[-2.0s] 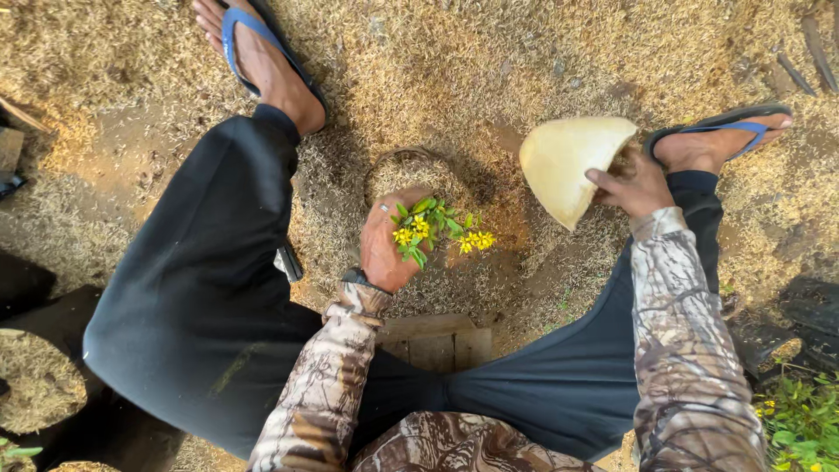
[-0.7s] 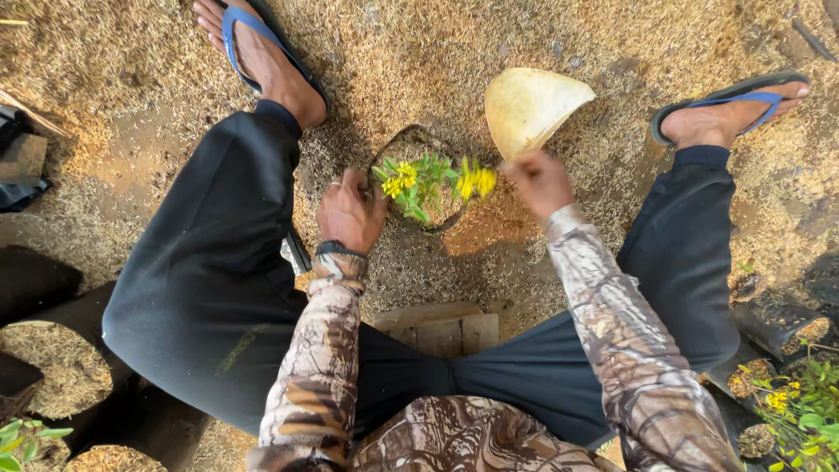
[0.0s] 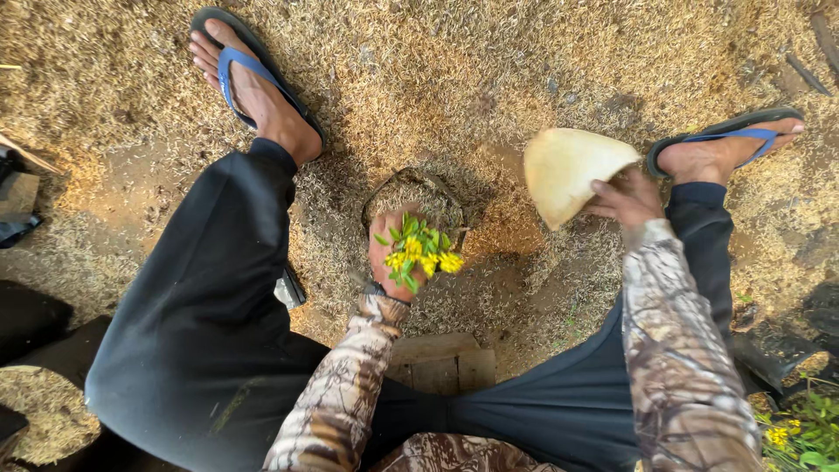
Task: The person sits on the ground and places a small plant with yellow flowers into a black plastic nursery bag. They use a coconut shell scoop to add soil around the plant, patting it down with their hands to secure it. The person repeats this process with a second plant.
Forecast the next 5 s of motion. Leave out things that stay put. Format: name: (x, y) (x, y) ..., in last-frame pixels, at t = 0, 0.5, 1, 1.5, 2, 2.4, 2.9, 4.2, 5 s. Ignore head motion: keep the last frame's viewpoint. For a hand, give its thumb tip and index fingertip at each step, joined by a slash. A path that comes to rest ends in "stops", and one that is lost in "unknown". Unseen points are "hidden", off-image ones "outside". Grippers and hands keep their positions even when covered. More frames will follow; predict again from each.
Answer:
small plant with yellow flowers: (418, 252) (419, 273) (426, 273) (424, 267) (433, 259) (430, 256) (425, 187) (418, 228) (422, 229)
cream-colored scoop: (572, 172) (484, 91) (509, 197) (473, 181) (537, 180) (479, 127) (524, 265) (501, 308) (501, 308)
left hand: (432, 229)/(416, 205) (432, 249)/(416, 227) (429, 267)/(422, 243) (430, 262)/(418, 236) (440, 253)/(421, 222) (436, 257)/(423, 237) (446, 202)/(426, 199) (433, 239)/(418, 199) (392, 218)/(383, 186)
right hand: (587, 182)/(599, 155) (497, 105)/(500, 93) (540, 184)/(537, 156) (490, 196)/(519, 117) (560, 177)/(566, 159) (494, 130)/(500, 109) (559, 246)/(565, 212) (466, 235)/(470, 218) (437, 178)/(442, 176)

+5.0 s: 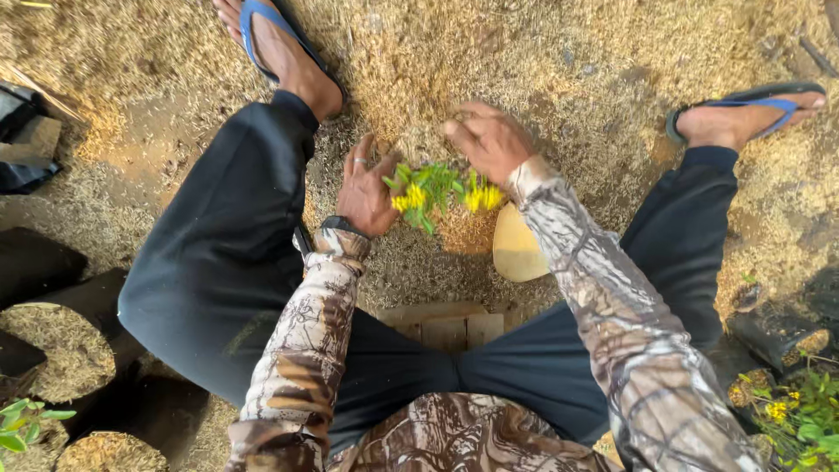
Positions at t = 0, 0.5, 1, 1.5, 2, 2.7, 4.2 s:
small plant with yellow flowers: (437, 191) (440, 184) (453, 199) (448, 189) (449, 181) (448, 182) (434, 136)
black nursery bag filled with soil: (426, 177) (435, 175) (437, 185) (440, 176) (439, 171) (438, 170) (425, 147)
left hand: (407, 178)/(400, 147) (389, 191)/(373, 189) (381, 191)/(380, 203) (387, 193)/(382, 205) (396, 197)/(388, 205) (402, 204)/(395, 215) (400, 194)/(398, 207)
right hand: (452, 142)/(456, 145) (487, 182)/(494, 168) (495, 182)/(497, 186) (489, 200)/(490, 190) (419, 238)/(412, 206) (429, 233)/(422, 219) (431, 214)/(439, 202)

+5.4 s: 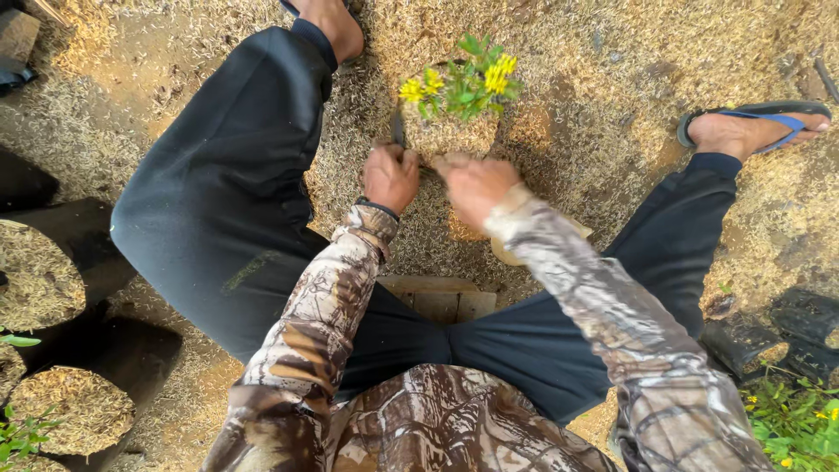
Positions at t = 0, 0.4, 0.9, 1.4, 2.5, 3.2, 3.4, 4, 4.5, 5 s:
small plant with yellow flowers: (465, 83) (466, 101) (479, 91) (485, 120) (463, 109) (463, 119) (463, 119) (463, 119) (463, 119) (466, 151)
left hand: (409, 151)/(408, 164) (409, 149)/(407, 161) (409, 151)/(403, 156) (429, 181)/(438, 175) (386, 124)/(378, 129) (385, 133)/(372, 132) (388, 122)/(376, 119) (394, 117)/(385, 110) (419, 144)/(400, 102) (454, 165)/(437, 148)
right hand: (456, 185)/(439, 157) (444, 187)/(441, 182) (490, 144)/(498, 150) (479, 190)/(483, 193) (486, 141)/(487, 143) (517, 116)/(528, 114) (625, 48)/(688, 33) (553, 37)/outside (498, 89)/(520, 48) (509, 84)/(488, 76)

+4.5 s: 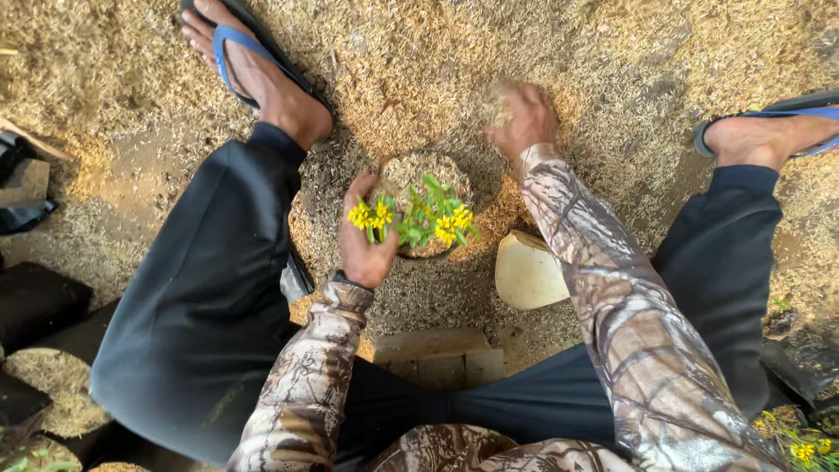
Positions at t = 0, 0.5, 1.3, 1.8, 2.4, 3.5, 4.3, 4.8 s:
small plant with yellow flowers: (419, 216) (430, 242) (422, 218) (422, 218) (422, 218) (415, 181) (415, 221) (415, 221)
left hand: (397, 216)/(372, 175) (435, 233)/(412, 222) (403, 221)/(388, 184) (390, 179)/(386, 145) (413, 223)/(383, 173) (440, 180)/(424, 148) (402, 227)/(391, 195) (397, 253)/(393, 223)
right hand: (484, 126)/(499, 81) (478, 145)/(458, 134) (458, 195)/(444, 173) (428, 159)/(416, 133) (498, 191)/(490, 131) (461, 276)/(441, 242) (477, 196)/(475, 177) (455, 241)/(456, 220)

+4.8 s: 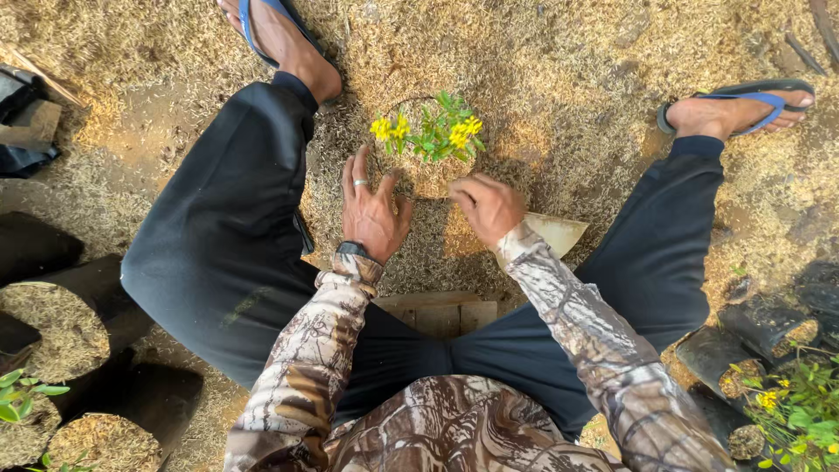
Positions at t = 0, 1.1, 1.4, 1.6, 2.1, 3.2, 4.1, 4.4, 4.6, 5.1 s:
small plant with yellow flowers: (431, 131) (431, 131) (431, 131) (431, 131) (430, 128) (435, 130) (153, 303) outside (93, 387) (127, 374)
black nursery bag filled with soil: (426, 149) (426, 149) (426, 149) (426, 149) (423, 150) (423, 151) outside (148, 335) (208, 350) (178, 345)
left hand: (400, 203)/(397, 174) (399, 183)/(379, 154) (371, 146)/(342, 132) (379, 143)/(361, 138) (374, 155)/(370, 162) (397, 151)/(391, 165) unknown
right hand: (453, 195)/(454, 176) (462, 163)/(469, 143) (488, 135)/(497, 118) (453, 152)/(461, 146) (467, 155)/(468, 151) (477, 137)/(479, 124) outside (211, 229)/(231, 229) (223, 293)/(238, 289) (202, 306)/(219, 297)

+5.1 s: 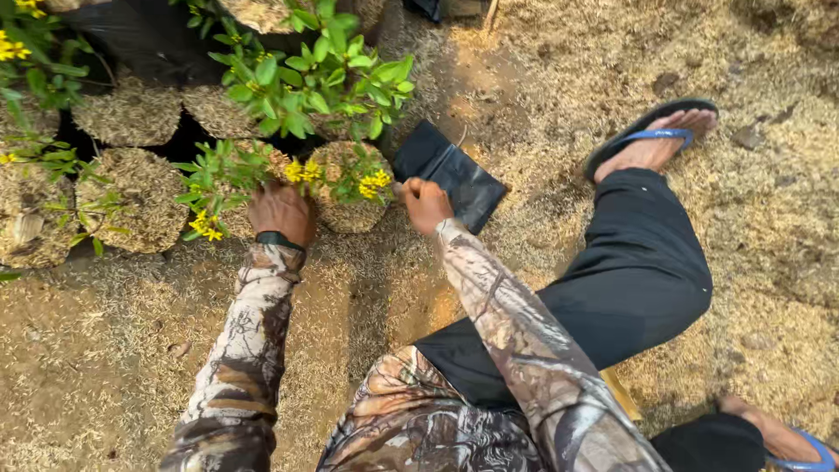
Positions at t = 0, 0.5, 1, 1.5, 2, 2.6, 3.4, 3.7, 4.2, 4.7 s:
stack of flat black plastic bags: (450, 177) (452, 179) (472, 199) (595, 273) (592, 282) (564, 274) (584, 278) (539, 272) (580, 273) (580, 273)
empty black plastic nursery bag: hidden hidden hidden hidden hidden hidden hidden (530, 262) (645, 314) (723, 337)
left hand: (294, 192)/(290, 214) (433, 224)/(419, 202) (441, 178)/(423, 174) (563, 203)/(545, 196) (591, 195)/(576, 187) (451, 249)/(442, 243) (438, 243)/(433, 237) (449, 235)/(446, 229) (472, 191)/(473, 183) (734, 316)/(776, 273)
right hand: (396, 191)/(404, 197) outside/(818, 191) (630, 349)/(626, 348) (524, 262)/(536, 247) (500, 270)/(496, 276) (504, 273)/(519, 270) (509, 268)/(504, 276) (557, 286)/(552, 291) (692, 340)/(700, 335) (814, 387)/(823, 389)

